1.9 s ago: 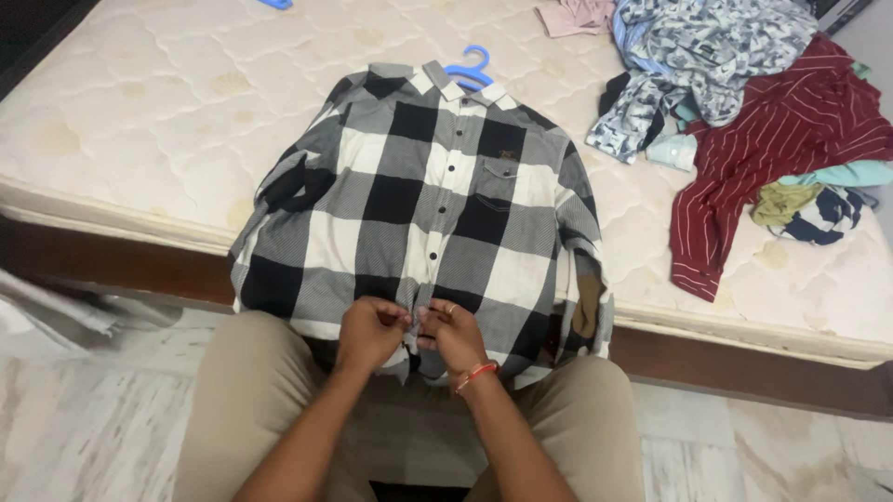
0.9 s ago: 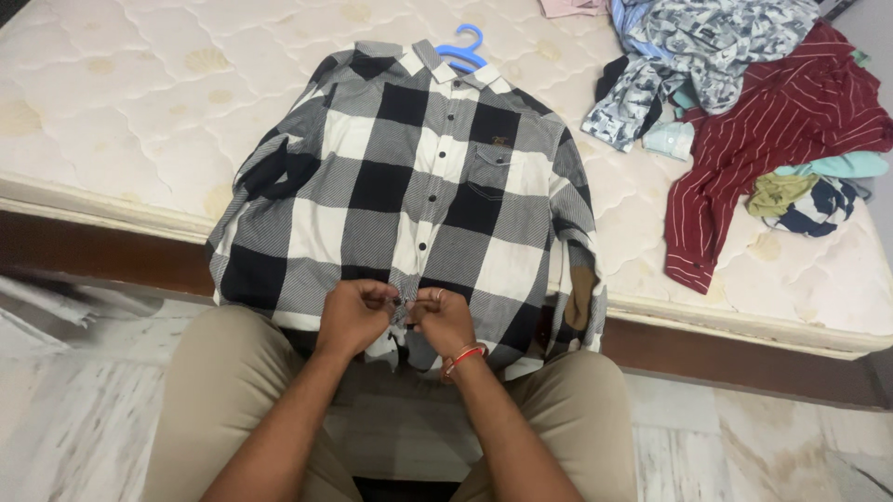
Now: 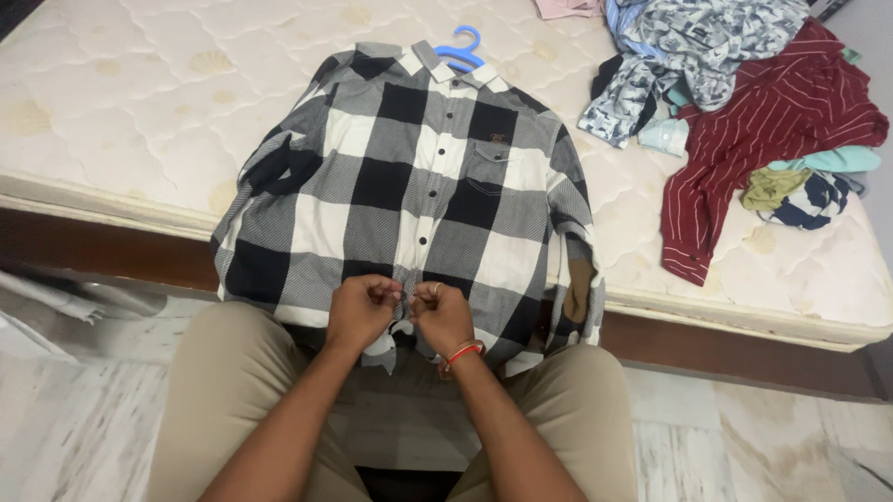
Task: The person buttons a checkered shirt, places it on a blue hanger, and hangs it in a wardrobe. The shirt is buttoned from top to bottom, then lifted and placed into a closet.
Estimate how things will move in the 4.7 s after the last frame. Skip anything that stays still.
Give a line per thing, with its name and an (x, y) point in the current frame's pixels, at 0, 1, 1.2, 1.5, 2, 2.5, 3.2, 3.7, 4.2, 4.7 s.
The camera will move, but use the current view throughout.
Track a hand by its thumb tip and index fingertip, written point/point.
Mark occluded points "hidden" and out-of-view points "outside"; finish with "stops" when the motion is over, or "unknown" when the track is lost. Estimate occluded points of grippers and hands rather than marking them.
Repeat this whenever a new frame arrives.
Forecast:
left hand: (397, 296)/(399, 288) (403, 295)/(396, 296) (399, 297)/(395, 296) (396, 296)/(392, 297) (395, 300)/(378, 291) (394, 297)/(380, 299) (396, 330)/(381, 315) (387, 316)/(380, 317) (373, 326)/(381, 324) (382, 338)/(376, 324)
right hand: (411, 297)/(410, 291) (407, 302)/(403, 299) (403, 304)/(401, 301) (402, 309)/(400, 301) (399, 300)/(397, 302) (410, 312)/(401, 307) (419, 306)/(417, 307) (419, 288)/(429, 299) (438, 319)/(428, 298) (427, 309)/(427, 305)

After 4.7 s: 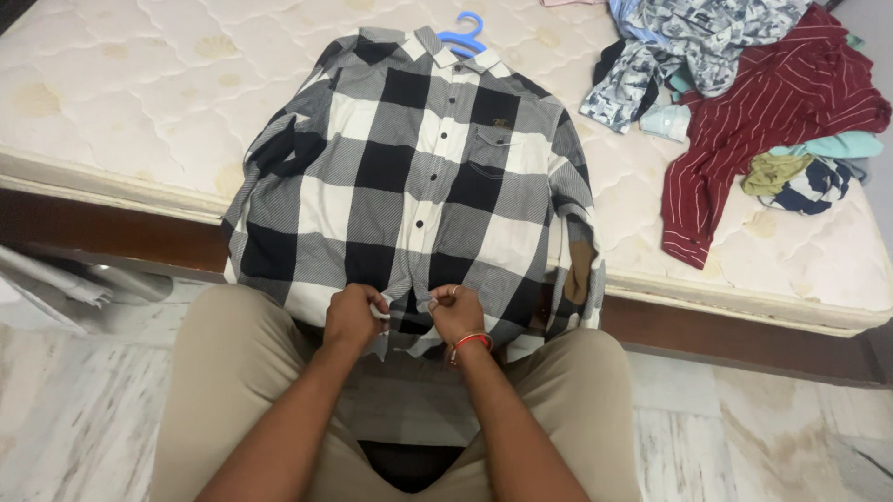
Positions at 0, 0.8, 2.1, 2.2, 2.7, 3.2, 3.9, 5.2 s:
left hand: (387, 327)/(381, 313) (388, 330)/(391, 319) (394, 337)/(391, 331) (393, 335)/(390, 330) (392, 332)/(389, 328) (405, 322)/(391, 325) (397, 330)/(382, 319) (502, 382)/(502, 361)
right hand: (432, 301)/(432, 296) (423, 317)/(420, 307) (407, 324)/(408, 324) (407, 324)/(407, 325) (411, 332)/(402, 327) stops

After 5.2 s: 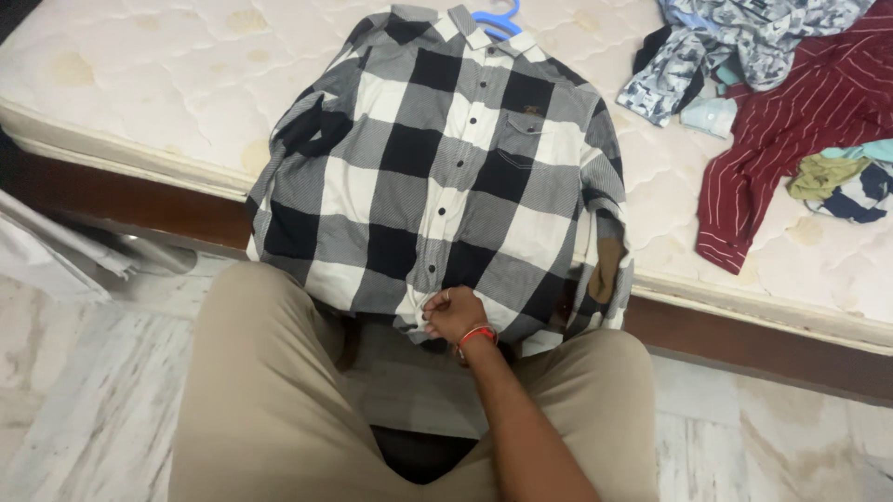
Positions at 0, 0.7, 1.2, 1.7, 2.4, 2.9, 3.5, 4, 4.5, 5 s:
black and white checkered shirt: (446, 174) (448, 176) (448, 173) (458, 159) (458, 159) (451, 154) (459, 118) (415, 18) outside outside
blue plastic hanger: (500, 20) (500, 20) (500, 20) (500, 20) (500, 20) (486, 35) outside outside outside outside
left hand: (515, 353)/(518, 334) (575, 371)/(569, 336) (558, 333)/(553, 299) (459, 219)/(447, 178) (445, 98)/(437, 61) (405, 71)/(414, 49) (398, 62)/(405, 39) outside outside outside
right hand: (429, 314)/(426, 311) (431, 313)/(428, 311) (438, 304)/(433, 300) (499, 209)/(520, 188) (524, 124)/(540, 129) (535, 119)/(549, 95) (546, 67)/(557, 37) outside outside outside

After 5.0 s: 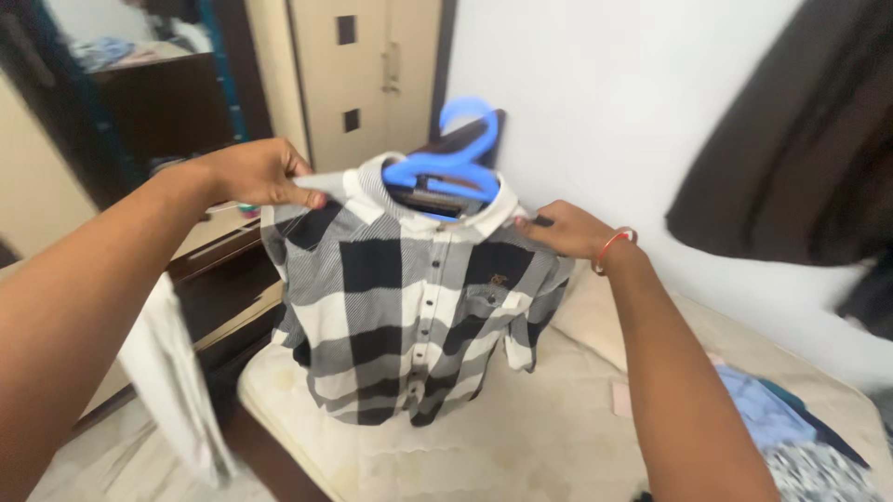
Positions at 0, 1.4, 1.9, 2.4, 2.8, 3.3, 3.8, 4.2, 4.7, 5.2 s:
black and white checkered shirt: (414, 300) (49, 302) (23, 300) outside outside outside outside outside outside outside
blue plastic hanger: (446, 165) outside outside outside outside outside outside outside outside outside
left hand: (323, 207)/(312, 205) outside outside outside outside outside outside outside outside outside
right hand: (512, 224)/(536, 240) (147, 151)/(207, 180) (103, 141)/(175, 170) outside/(66, 138) outside/(16, 133) outside outside outside outside (41, 120)/(94, 119)

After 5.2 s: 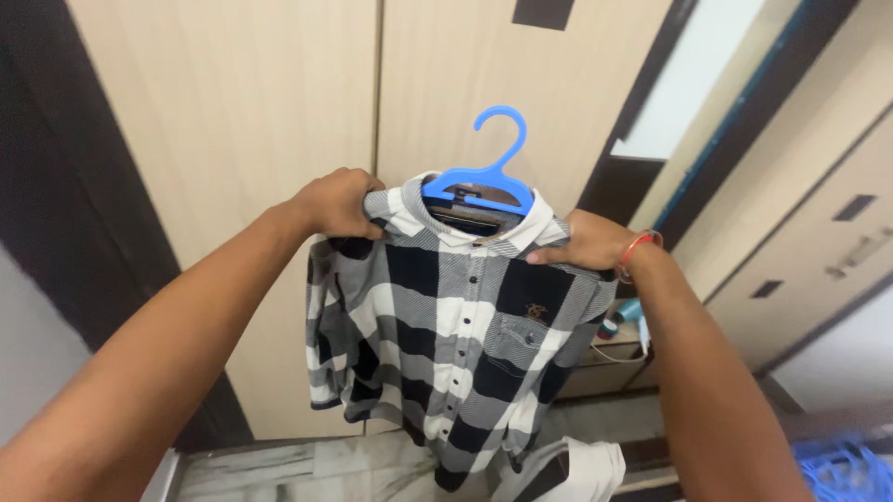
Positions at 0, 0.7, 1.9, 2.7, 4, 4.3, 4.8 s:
black and white checkered shirt: (453, 323) (511, 321) (512, 323) (518, 336) (589, 377) (622, 404) (620, 402)
blue plastic hanger: (484, 179) (572, 191) (584, 201) (593, 217) (701, 253) (751, 274) (742, 275)
light wood wardrobe door: (481, 139) (481, 139) (478, 158) (498, 146) (587, 155) (601, 162) (613, 161)
left hand: (380, 239)/(382, 209) (399, 222)/(382, 237) (424, 244)/(403, 228) (443, 223)/(424, 226) (549, 257)/(551, 254) (570, 261)/(581, 254) (560, 255)/(557, 256)
right hand: (531, 263)/(554, 261) (598, 282)/(632, 286) (612, 290)/(633, 292) (621, 303)/(639, 301) (721, 348)/(760, 345) (773, 379)/(841, 395) (763, 383)/(833, 402)

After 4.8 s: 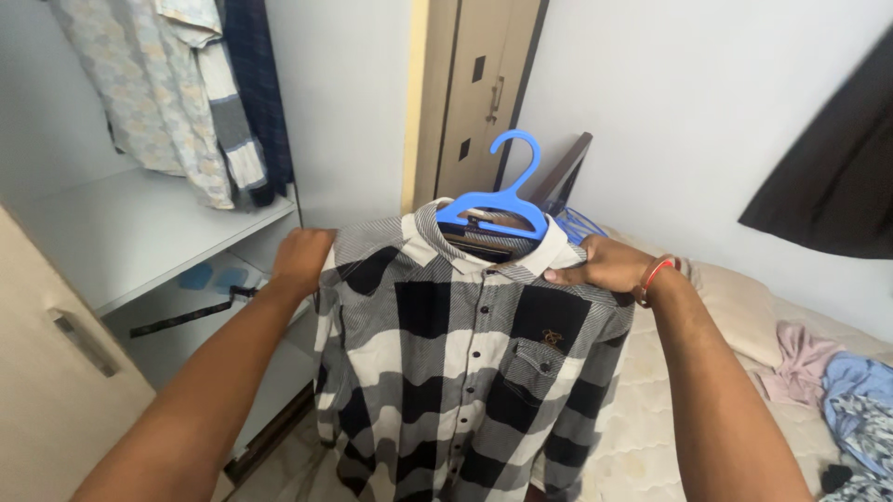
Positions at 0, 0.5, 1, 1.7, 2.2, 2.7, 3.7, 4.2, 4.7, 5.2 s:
black and white checkered shirt: (463, 356) (401, 356) (319, 355) (292, 358) (290, 349) (303, 344) (266, 393) (180, 450) outside outside
blue plastic hanger: (497, 201) (408, 201) (306, 190) (253, 189) (234, 181) (233, 171) (147, 207) (7, 228) outside outside
light wood wardrobe door: (352, 132) (442, 80) stops
light wood wardrobe door: (49, 370) (49, 370) (49, 370) outside outside outside outside outside hidden hidden
left hand: (337, 245)/(333, 248) (236, 261)/(226, 273) (121, 312)/(53, 326) (105, 351)/(78, 352) (90, 356)/(57, 355) (66, 376)/(27, 372) outside outside outside outside
right hand: (548, 281)/(581, 267) (469, 277)/(490, 290) (389, 263)/(415, 271) (351, 250)/(381, 257) (339, 238)/(369, 237) (346, 229)/(363, 230) (294, 247)/(297, 253) (211, 268)/(220, 278) (96, 301)/(121, 310) outside/(23, 346)

